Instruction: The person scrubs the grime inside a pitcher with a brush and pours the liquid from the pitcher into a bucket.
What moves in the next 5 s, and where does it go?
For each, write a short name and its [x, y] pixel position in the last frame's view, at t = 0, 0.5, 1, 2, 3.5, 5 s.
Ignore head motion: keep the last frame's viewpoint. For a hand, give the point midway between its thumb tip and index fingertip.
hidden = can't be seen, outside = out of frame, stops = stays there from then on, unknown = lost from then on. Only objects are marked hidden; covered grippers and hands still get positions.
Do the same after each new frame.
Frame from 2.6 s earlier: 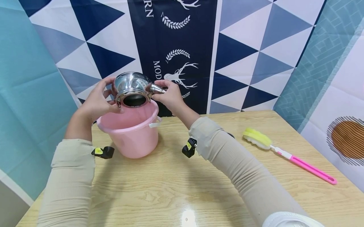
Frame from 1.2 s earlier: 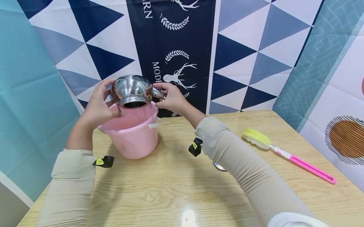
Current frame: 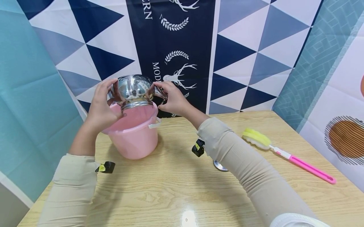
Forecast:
stainless steel teapot pitcher: [134, 91] [135, 92] [135, 93] [136, 95] [158, 100] hidden
left hand: [127, 97] [128, 97] [125, 97] [128, 99] [146, 92] unknown
right hand: [162, 96] [163, 94] [164, 93] [168, 100] [199, 96] unknown

